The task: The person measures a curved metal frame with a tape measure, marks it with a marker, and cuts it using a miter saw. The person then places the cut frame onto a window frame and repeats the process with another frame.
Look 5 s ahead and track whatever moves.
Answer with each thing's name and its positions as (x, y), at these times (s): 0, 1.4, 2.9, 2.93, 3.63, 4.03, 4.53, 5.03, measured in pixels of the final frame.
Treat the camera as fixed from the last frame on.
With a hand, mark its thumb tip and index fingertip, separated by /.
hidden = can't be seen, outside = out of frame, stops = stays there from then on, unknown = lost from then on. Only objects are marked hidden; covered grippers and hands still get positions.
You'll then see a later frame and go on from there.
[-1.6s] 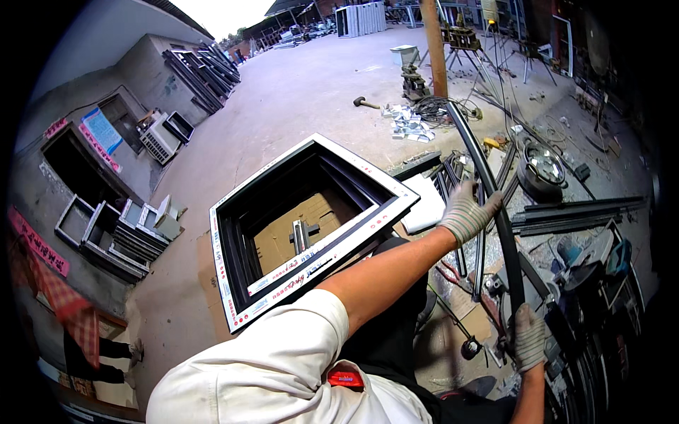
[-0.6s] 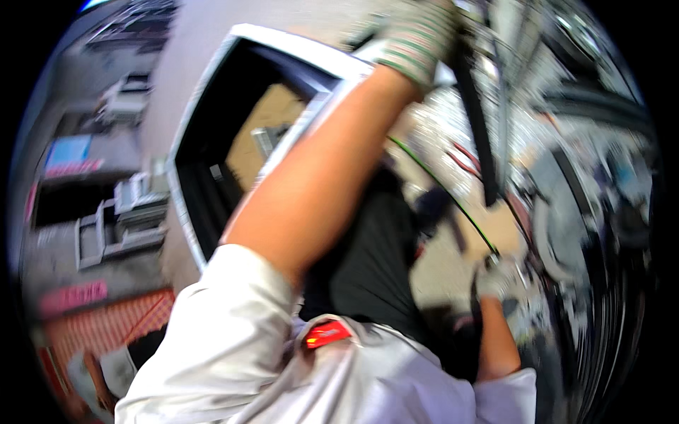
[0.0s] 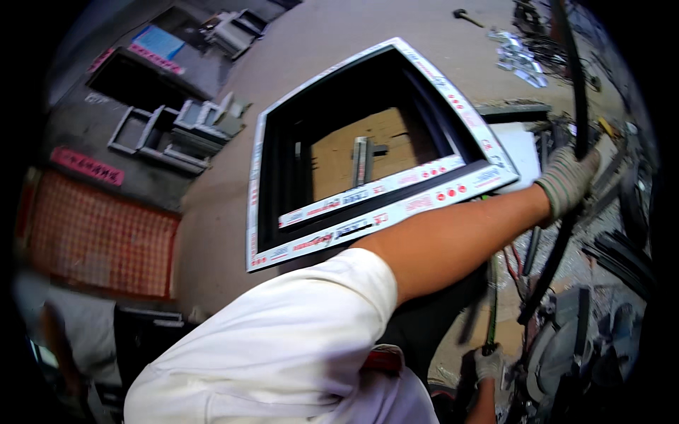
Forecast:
black metal frame bar: (580, 148) (566, 170) (543, 173) (543, 174) (535, 169) stops
black tape measure with green blade: (488, 355) (509, 388) (526, 389) (526, 389) (525, 393) stops
left hand: (598, 149)/(590, 171) (573, 122)/(579, 169) (531, 72)/(564, 118) (531, 72)/(565, 118) (511, 59)/(552, 108) (511, 57)/(551, 107) (510, 59)/(544, 101) (511, 52)/(544, 102)
right hand: (481, 350)/(496, 344) (514, 376)/(518, 364) (522, 381)/(541, 366) (522, 381)/(541, 366) (525, 383)/(546, 370) stops

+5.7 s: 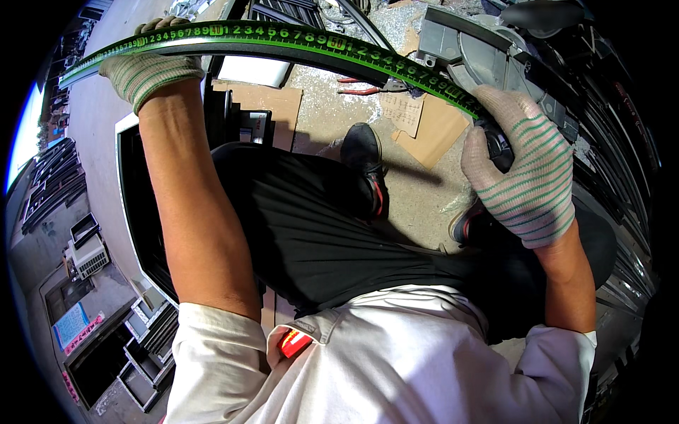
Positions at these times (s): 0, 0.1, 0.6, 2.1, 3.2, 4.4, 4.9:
black metal frame bar: (217, 49) (218, 49) (218, 49) (219, 39) (230, 46) (289, 21) outside
black tape measure with green blade: (496, 145) (496, 145) (496, 146) (478, 117) (459, 159) hidden hidden
left hand: (112, 63)/(139, 37) (112, 63)/(140, 37) (106, 59)/(145, 34) (118, 41)/(169, 9) (149, 12)/(175, 12) outside outside
right hand: (485, 133)/(482, 92) (485, 133)/(482, 93) (482, 134)/(481, 92) (468, 114)/(466, 107) (457, 155)/(458, 152) (423, 85)/(413, 99) (480, 64)/(478, 62)

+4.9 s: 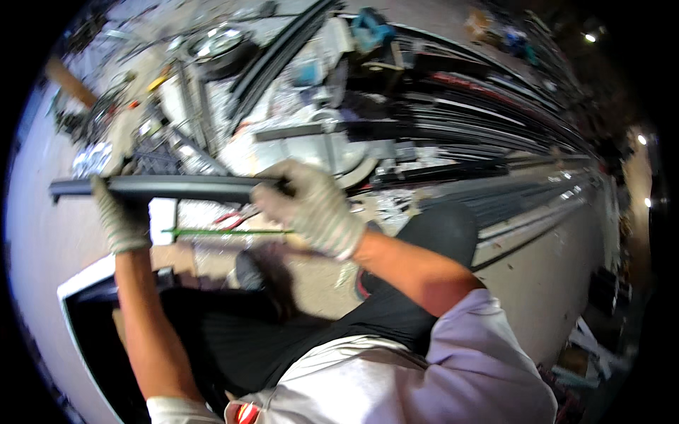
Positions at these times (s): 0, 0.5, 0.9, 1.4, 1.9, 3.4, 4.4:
black metal frame bar: (170, 188) (169, 181) (171, 182) (178, 183) (193, 166) (241, 182) (215, 171)
left hand: (90, 177)/(113, 169) (106, 165)/(129, 165) (118, 163)/(134, 162) (128, 162)/(140, 162) (136, 154)/(161, 171) (241, 197)/(230, 188) (216, 186)/(211, 159)
right hand: (249, 197)/(256, 189) (259, 208)/(273, 172) (261, 216)/(273, 172) (266, 213)/(281, 168) (293, 172)/(308, 135) (331, 130)/(343, 110) (356, 122)/(355, 124)

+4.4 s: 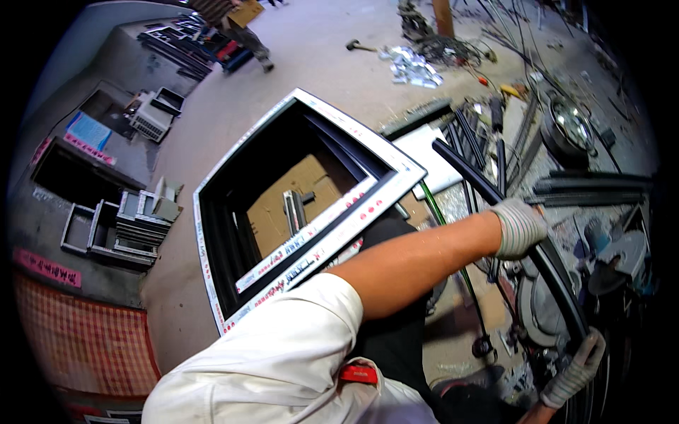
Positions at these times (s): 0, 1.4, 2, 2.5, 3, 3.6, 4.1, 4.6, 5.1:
black metal frame bar: (525, 238) (513, 235) (521, 241) (517, 233) (529, 234) (531, 235) (523, 246) (520, 241) (542, 260)
black tape measure with green blade: (483, 347) (481, 346) (476, 333) (472, 335) (478, 334) (479, 334) (492, 323) stops
left hand: (516, 247)/(533, 230) (509, 243)/(512, 230) (513, 245)/(515, 233) (506, 236)/(512, 222) (506, 228)/(517, 213) (505, 223)/(518, 208) (503, 231)/(511, 222) (501, 228)/(509, 221) (501, 229)/(505, 219)
right hand: (592, 331)/(588, 327) (468, 343)/(485, 341) (467, 329)/(476, 324) (466, 325)/(474, 327) (467, 326)/(473, 323) (470, 332)/(481, 328) (489, 317)/(493, 316) (535, 283)/(538, 280) (584, 314)/(584, 302)

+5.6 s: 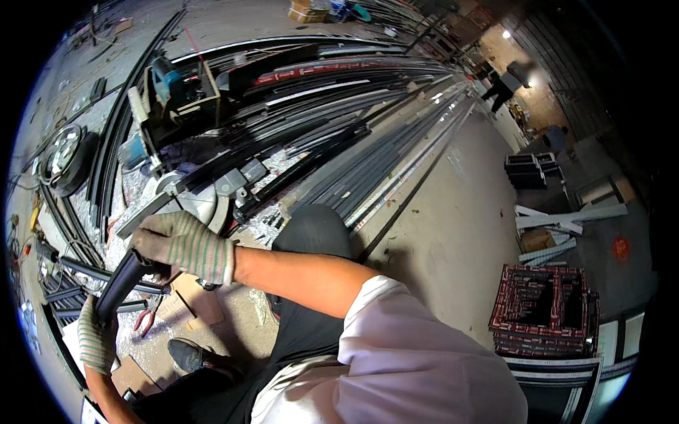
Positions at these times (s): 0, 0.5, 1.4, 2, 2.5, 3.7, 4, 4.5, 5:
black metal frame bar: (117, 288) (116, 288) (116, 309) (119, 309) (115, 308) (132, 316) (143, 318) (155, 320) (161, 312)
left hand: (109, 314)/(92, 292) (103, 317)/(89, 298) (107, 333)/(92, 309) (108, 333)/(94, 310) (107, 336)/(93, 311) (134, 334)/(129, 328) (132, 327)/(132, 324) (158, 321)/(159, 314) (53, 236)/(63, 251)
right hand: (132, 238)/(133, 254) (134, 246)/(138, 242) (141, 259)/(148, 260) (138, 260)/(142, 263) (138, 256)/(148, 258) (178, 257)/(190, 260) (185, 245)/(204, 248) (179, 251)/(201, 260) (189, 196)/(224, 209)

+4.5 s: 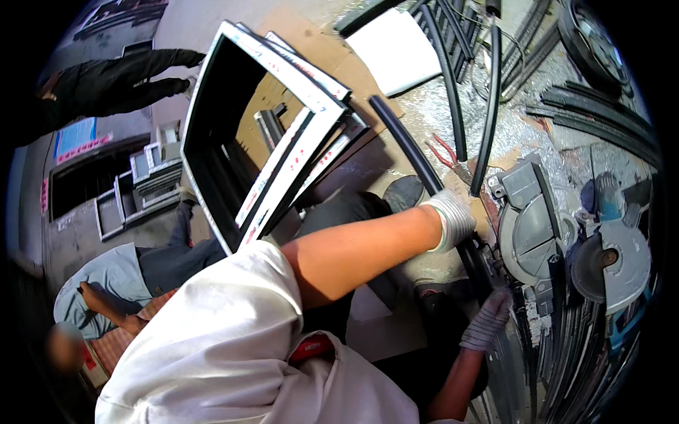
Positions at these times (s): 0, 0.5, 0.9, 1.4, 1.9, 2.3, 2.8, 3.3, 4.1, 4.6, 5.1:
black metal frame bar: (451, 217) (455, 274) (475, 361) (524, 356) (561, 369) (589, 283) hidden hidden hidden hidden hidden
left hand: (449, 234)/(456, 227) (506, 406)/(498, 394) unknown
right hand: (502, 290)/(488, 293) (510, 376)/(495, 375) unknown

